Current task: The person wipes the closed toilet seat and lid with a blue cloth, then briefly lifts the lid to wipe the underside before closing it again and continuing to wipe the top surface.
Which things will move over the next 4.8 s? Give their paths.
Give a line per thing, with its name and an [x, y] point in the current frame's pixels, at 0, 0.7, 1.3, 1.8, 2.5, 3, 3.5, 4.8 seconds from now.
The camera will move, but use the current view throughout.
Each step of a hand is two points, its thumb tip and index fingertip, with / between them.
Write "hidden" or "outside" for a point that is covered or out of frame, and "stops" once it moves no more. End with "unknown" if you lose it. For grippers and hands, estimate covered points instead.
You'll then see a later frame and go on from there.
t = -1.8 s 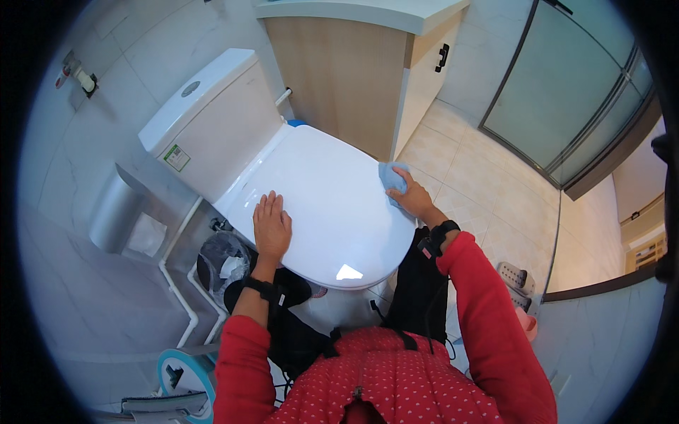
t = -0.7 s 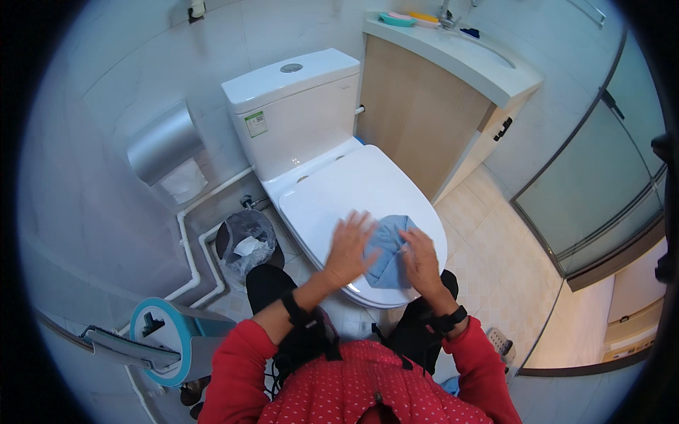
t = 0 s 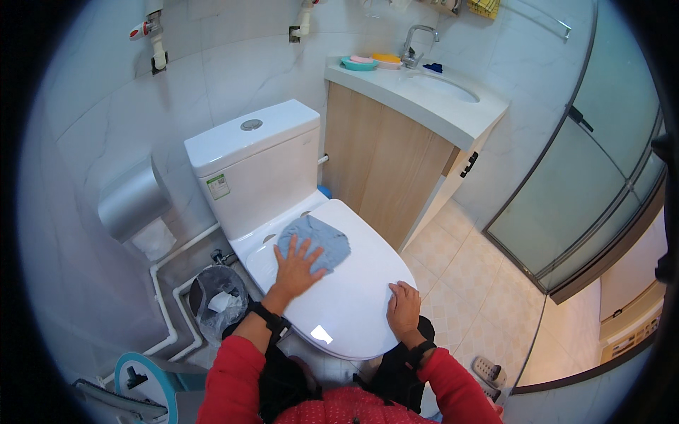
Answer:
blue cloth: [314, 243] [265, 265] [259, 247] [254, 254] [273, 271] [256, 245] [274, 278] [372, 319]
left hand: [324, 272]/[321, 250] [277, 290]/[263, 270] [267, 258]/[254, 243] [267, 266]/[250, 253] [294, 299]/[280, 278] [272, 257]/[259, 241] [282, 315]/[278, 291] [340, 320]/[340, 295]
right hand: [394, 296]/[393, 286] [392, 299]/[390, 288] [395, 298]/[392, 286] [395, 296]/[392, 285] [394, 299]/[391, 287] [394, 298]/[391, 286] [390, 299]/[389, 289] [360, 346]/[364, 322]

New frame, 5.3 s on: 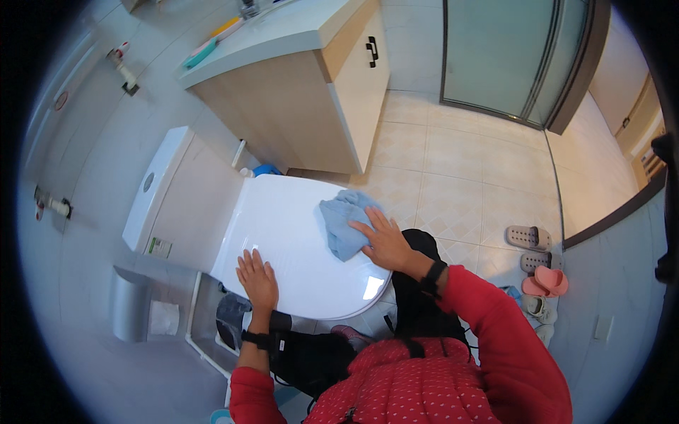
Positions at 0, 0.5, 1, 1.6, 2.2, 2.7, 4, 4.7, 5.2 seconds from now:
blue cloth: [349, 223] [343, 202] [365, 236] [328, 197] [270, 193] [269, 216] [349, 217] [315, 246] [351, 224]
right hand: [366, 247]/[354, 221] [362, 225]/[353, 205] [364, 254]/[376, 222] [330, 207]/[329, 177] [271, 203]/[265, 181] [267, 243]/[262, 223] [356, 231]/[349, 210] [328, 274]/[310, 257] [357, 244]/[346, 223]

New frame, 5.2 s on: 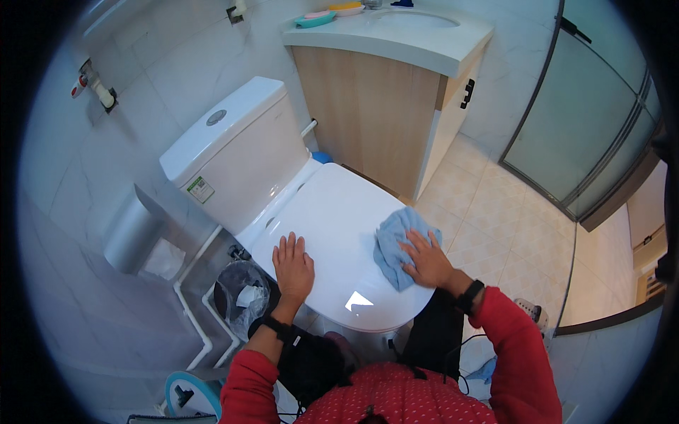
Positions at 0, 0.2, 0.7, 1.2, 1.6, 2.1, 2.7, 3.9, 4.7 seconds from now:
blue cloth: [404, 246] [379, 216] [344, 228] [408, 282] [414, 254] [390, 212] [351, 183] [290, 213] [310, 278]
right hand: [403, 266]/[399, 243] [379, 231]/[379, 209] [337, 253]/[333, 229] [397, 314]/[396, 287] [414, 270]/[419, 241] [393, 221]/[398, 196] [353, 192]/[357, 170] [279, 236]/[280, 211] [320, 322]/[296, 306]

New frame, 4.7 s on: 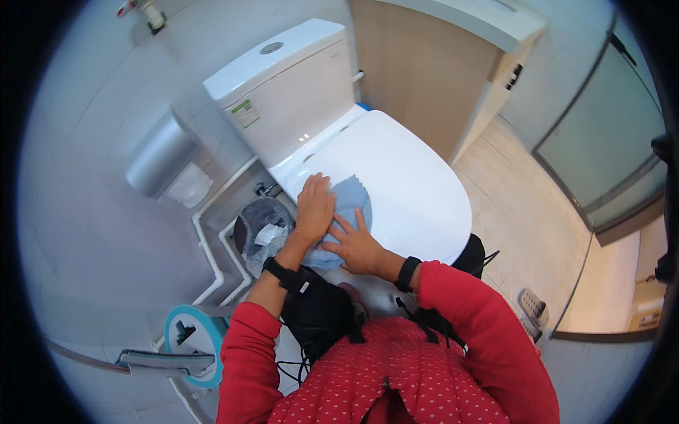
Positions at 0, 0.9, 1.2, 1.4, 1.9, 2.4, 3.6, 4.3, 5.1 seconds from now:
blue cloth: [342, 218] [452, 220] [449, 225] [447, 240] [443, 189] [448, 196] [386, 242] [405, 248] [456, 202]
right hand: [343, 265]/[321, 246] [464, 242]/[452, 212] [445, 241]/[457, 212] [432, 256]/[453, 230] [443, 192]/[452, 173] [447, 197]/[461, 180] [384, 274]/[365, 258] [410, 283]/[395, 261] [455, 205]/[469, 188]

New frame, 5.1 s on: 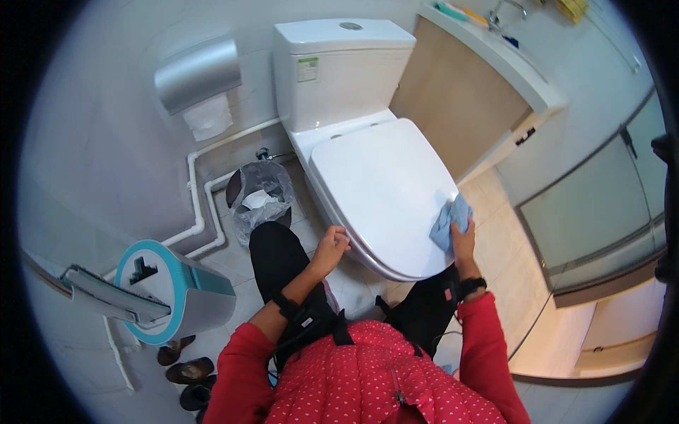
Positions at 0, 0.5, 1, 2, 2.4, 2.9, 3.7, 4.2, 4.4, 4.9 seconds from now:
blue cloth: [451, 222] [450, 223] [451, 229] [438, 210] [425, 176] [394, 192] [380, 150] [358, 143] [342, 149] [324, 169]
left hand: [347, 238]/[344, 229] [350, 235]/[339, 231] [353, 233]/[339, 231] [365, 186]/[362, 163] [367, 182]/[364, 164] [363, 174]/[361, 158] [396, 175]/[393, 155] [377, 150]/[369, 132] [362, 154]/[352, 136] [340, 188]/[329, 165]
right hand: [450, 223]/[465, 213] [452, 222]/[464, 216] [452, 228]/[465, 222] [432, 215]/[445, 199] [412, 172]/[424, 161] [371, 210]/[376, 185] [438, 217]/[441, 205] stops

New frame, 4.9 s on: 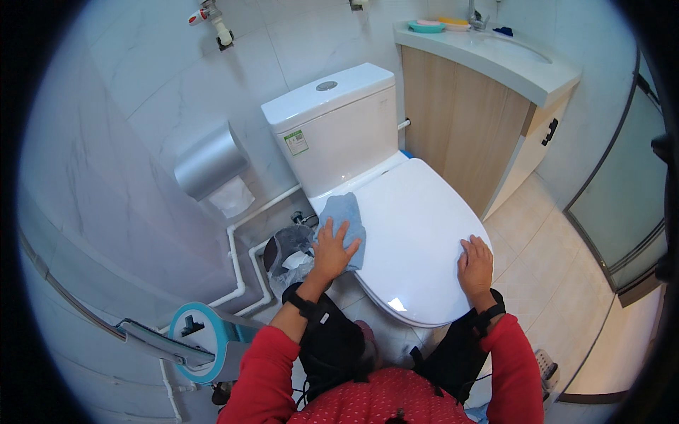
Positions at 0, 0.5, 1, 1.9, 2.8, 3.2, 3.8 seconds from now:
blue cloth: [341, 229] [342, 213] [377, 188] [428, 223] [400, 184] [420, 194] [449, 240]
left hand: [358, 244]/[346, 223] [356, 217]/[342, 199] [395, 188]/[383, 173] [443, 257]/[445, 231] [418, 201]/[413, 180] [439, 214]/[436, 191] [434, 242]/[439, 214]
right hand: [465, 256]/[465, 243] [466, 256]/[466, 244] [464, 258]/[464, 243] [472, 260]/[471, 238] [466, 261]/[464, 244] [468, 259]/[471, 236] [474, 252]/[483, 236]

